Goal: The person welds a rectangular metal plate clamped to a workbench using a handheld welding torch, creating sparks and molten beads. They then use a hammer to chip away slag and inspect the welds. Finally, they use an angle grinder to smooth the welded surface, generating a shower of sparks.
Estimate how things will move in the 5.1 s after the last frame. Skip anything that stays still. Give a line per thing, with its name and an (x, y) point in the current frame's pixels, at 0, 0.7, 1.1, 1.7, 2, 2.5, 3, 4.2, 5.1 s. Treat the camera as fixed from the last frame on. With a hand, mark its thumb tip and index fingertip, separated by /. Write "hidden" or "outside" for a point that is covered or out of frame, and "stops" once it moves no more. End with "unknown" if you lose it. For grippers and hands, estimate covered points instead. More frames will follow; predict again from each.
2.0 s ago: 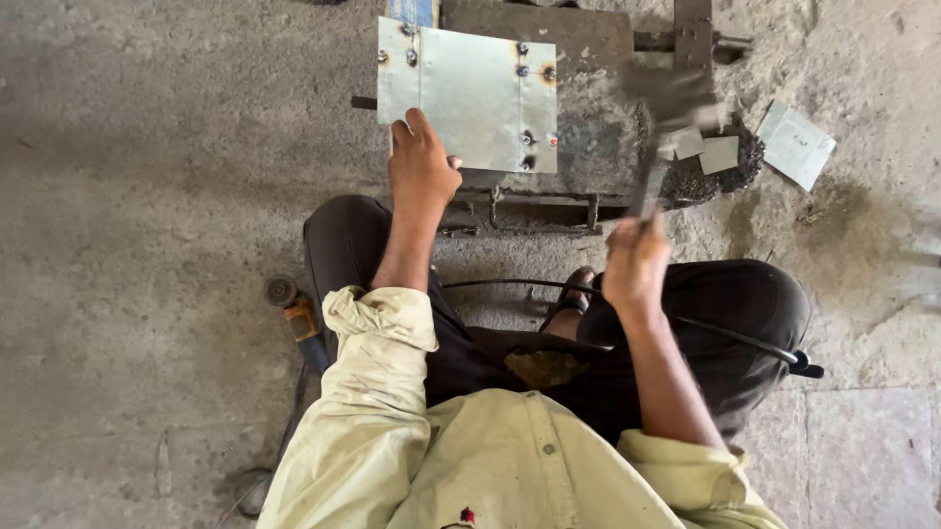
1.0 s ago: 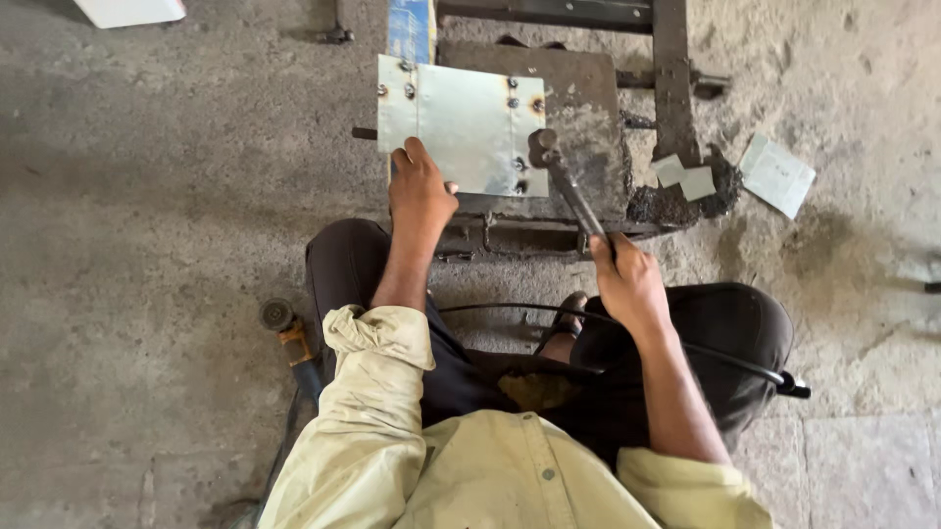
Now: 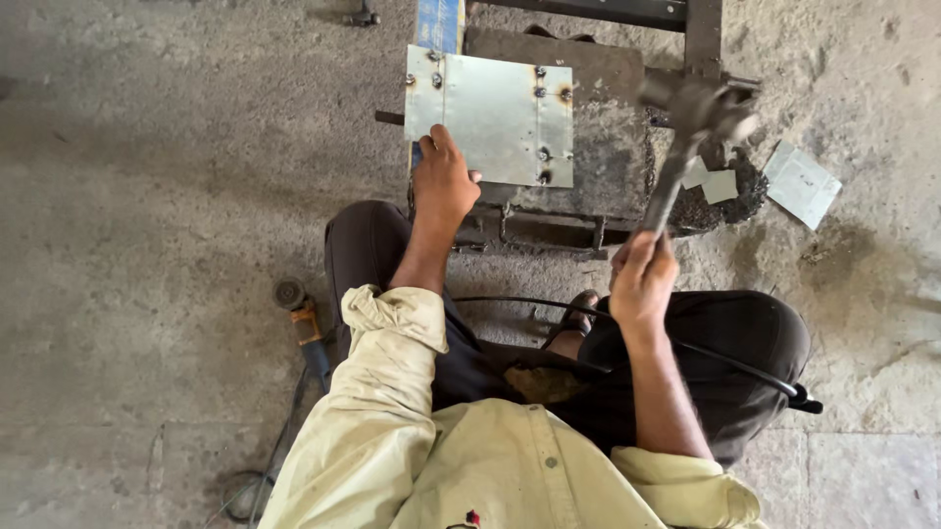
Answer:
welded rectangular metal plate: (490, 116) (482, 106) (487, 112) (484, 118) (505, 108) (531, 118) (527, 128) (542, 173) (480, 118)
ball-peen hammer: (679, 159) (617, 174) (614, 206) (626, 174) (632, 169) (646, 150) (653, 158) stops
left hand: (475, 172)/(435, 131) (473, 166)/(434, 127) (473, 168)/(436, 131) (477, 175)/(432, 132) (496, 172)/(458, 136) (496, 165)/(478, 147) (504, 112)/(493, 81) (515, 119)/(483, 118) (445, 116)/(417, 101)
right hand: (640, 231)/(622, 247) (616, 244)/(609, 260) (608, 261)/(602, 274) (627, 221)/(624, 247) (616, 211)/(645, 205) (631, 212)/(653, 179) (547, 230)/(556, 210) (539, 268)/(558, 231) (697, 174)/(704, 160)

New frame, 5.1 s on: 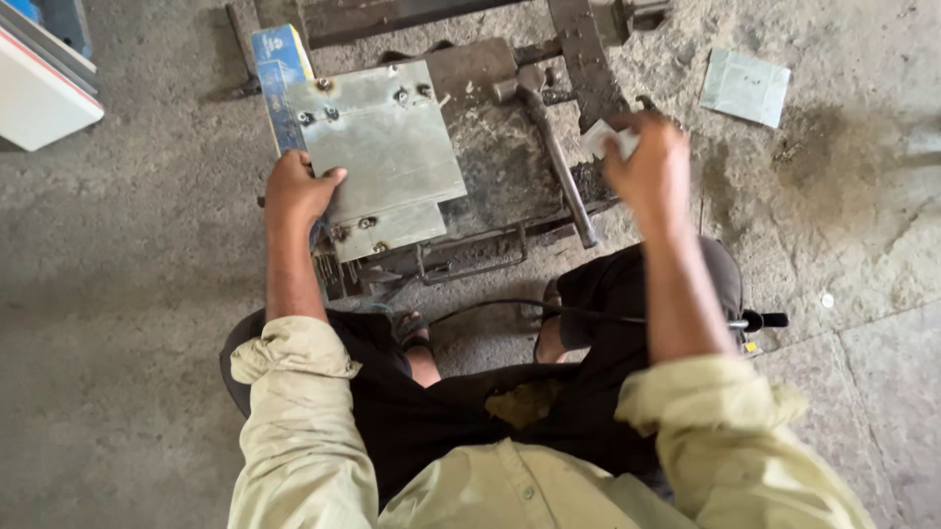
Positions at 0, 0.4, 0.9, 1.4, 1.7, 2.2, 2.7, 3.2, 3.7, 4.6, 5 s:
welded rectangular metal plate: (378, 156) (388, 152) (394, 155) (397, 151) (397, 149) (399, 149) (400, 147) (397, 147) (398, 139) stops
small square metal piece: (598, 138) (601, 128) (536, 167) (457, 215) (458, 214) (457, 216) (461, 215) (454, 209) stops
black welding electrode holder: (762, 320) (762, 320) (762, 320) (762, 320) (762, 320) (762, 320) (762, 320) (762, 320) (770, 318) (736, 230) (712, 218)
left hand: (339, 168)/(310, 162) (366, 170)/(314, 159) (382, 185)/(316, 159) (382, 182)/(317, 153) (382, 180)/(316, 150) (383, 179)/(318, 151) (384, 180)/(320, 153) (383, 180)/(318, 152) (383, 172)/(319, 144) (376, 170)/(308, 144) (374, 168)/(305, 139)
right hand: (607, 141)/(609, 123) (596, 146)/(611, 112) (505, 186)/(501, 189) (469, 230)/(465, 222) (470, 228)/(468, 224) (473, 229)/(474, 224) (472, 227)/(477, 224) (516, 210)/(524, 201) (774, 317)/(746, 347) (699, 241)/(796, 227) (650, 230)/(742, 205)

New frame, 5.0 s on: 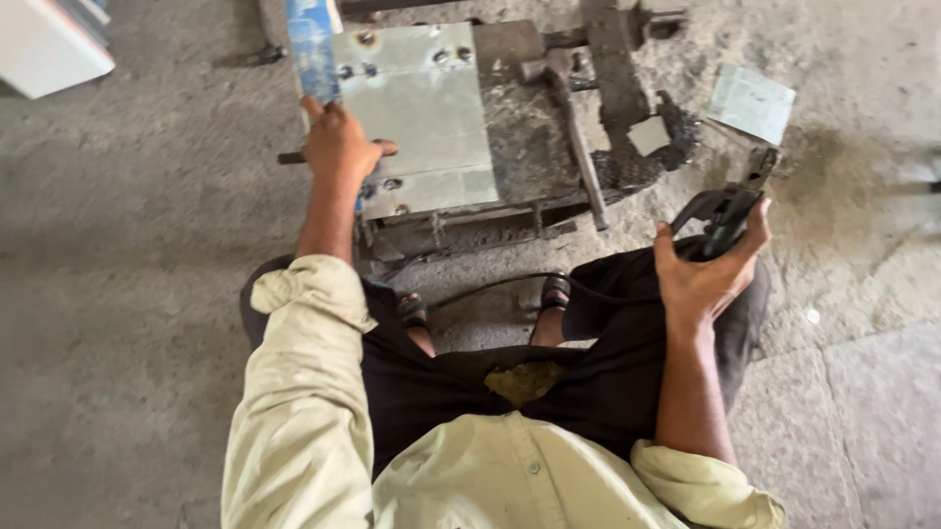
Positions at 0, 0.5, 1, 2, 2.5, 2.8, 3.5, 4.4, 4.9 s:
black welding electrode holder: (728, 217) (716, 212) (723, 215) (573, 279) (565, 281) (563, 280) (595, 272) (589, 278) (604, 275)
right hand: (665, 227)/(758, 206) (662, 226)/(742, 198) (661, 228)/(746, 203) (550, 302)/(594, 243) (544, 301)/(584, 241) (542, 300)/(581, 240) (560, 297)/(620, 238) stops

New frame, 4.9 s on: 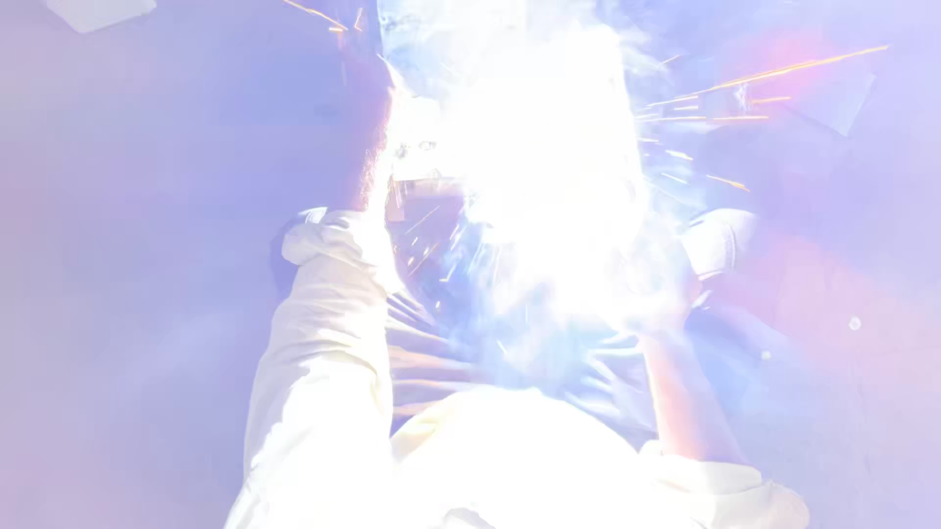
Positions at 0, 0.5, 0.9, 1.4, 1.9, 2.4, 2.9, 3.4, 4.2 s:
welded rectangular metal plate: (458, 75) (458, 75) (454, 58) (459, 62) (461, 63) (461, 61) (460, 60) (465, 56) (470, 58)
ball-peen hammer: (622, 101) (622, 101) (622, 101) (622, 101) (622, 101) (622, 101) (622, 101) (622, 101) (617, 137)
small square metal piece: (514, 155) (514, 155) (519, 119) (520, 119) (520, 119) (521, 118) (522, 118) (525, 119) hidden
black welding electrode holder: (642, 258) (658, 257) (620, 261) (597, 253) (595, 250) (594, 249) (891, 300) (815, 326) (815, 326)
left hand: (433, 106)/(373, 66) (431, 98)/(366, 54) (428, 78)/(364, 40) (430, 74)/(368, 41) (431, 77)/(368, 42) (433, 75)/(365, 34) (433, 80)/(374, 49) (428, 73)/(375, 44) (418, 61)/(387, 46)
right hand: (599, 274)/(659, 220) (615, 275)/(704, 226) (586, 279)/(658, 229) (571, 272)/(628, 219) (570, 270)/(626, 217) (570, 269)/(627, 213) outside/(923, 280) (899, 332)/(891, 347) (625, 211)/(616, 200)

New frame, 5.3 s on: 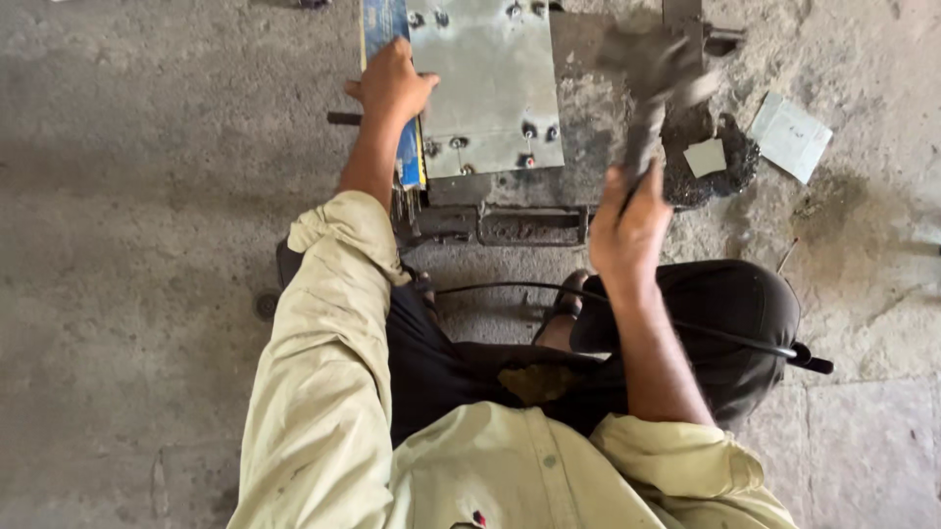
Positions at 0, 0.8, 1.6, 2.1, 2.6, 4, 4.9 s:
ball-peen hammer: (647, 118) (646, 131) (584, 129) (569, 166) (601, 155) (585, 115) (606, 133)
left hand: (436, 73)/(406, 54) (441, 91)/(393, 45) (435, 94)/(399, 32) (433, 98)/(401, 43) (433, 100)/(406, 48) (434, 107)/(401, 52) (434, 105)/(393, 42)
right hand: (612, 172)/(611, 171) (629, 194)/(618, 207) (585, 173)/(595, 179) (580, 196)/(589, 204) (585, 202)/(593, 208) (596, 160)/(601, 177) (599, 170)/(606, 193)

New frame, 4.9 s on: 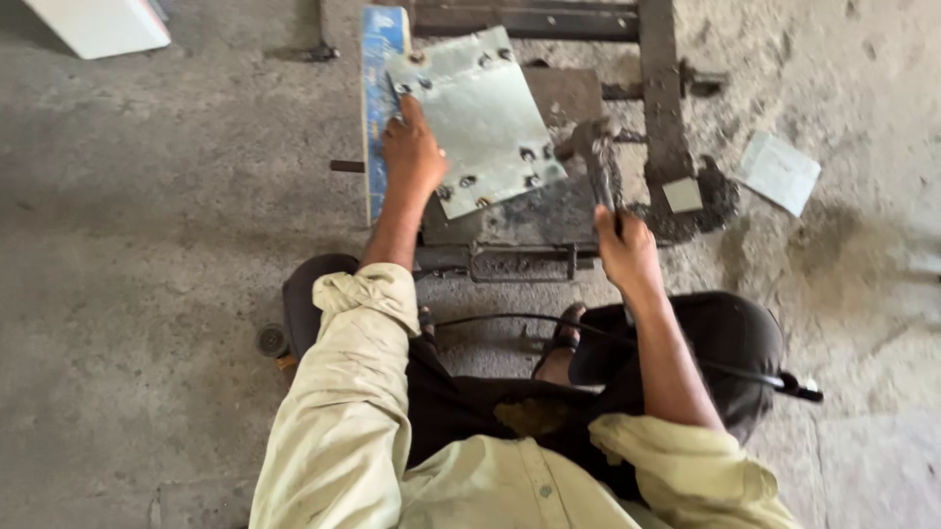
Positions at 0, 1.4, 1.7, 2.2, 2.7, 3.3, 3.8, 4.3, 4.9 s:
welded rectangular metal plate: (476, 122) (309, 140) (309, 140) (309, 140) (309, 140) (309, 140) (309, 140) (517, 134) (505, 141)
ball-peen hammer: (601, 176) (559, 195) stops
orange and black angle grinder: (281, 356) (282, 347) (299, 369) (289, 374) (409, 193) (720, 214) (645, 185) (603, 182) (603, 184)
left hand: (441, 150)/(404, 95) (311, 361)/(273, 364) (326, 373)/(278, 385) (306, 383)/(297, 382) (420, 299)/(390, 232) (636, 328)/(629, 268) (573, 302)/(582, 279) (493, 179)/(506, 162) (481, 181)/(489, 144)
right hand: (597, 209)/(604, 229) (525, 403)/(522, 394) (547, 383)/(544, 372) (504, 360)/(506, 349) (520, 283)/(513, 219) (700, 236)/(692, 215) (620, 220)/(670, 173) (597, 228)/(636, 170) (592, 228)/(636, 168)

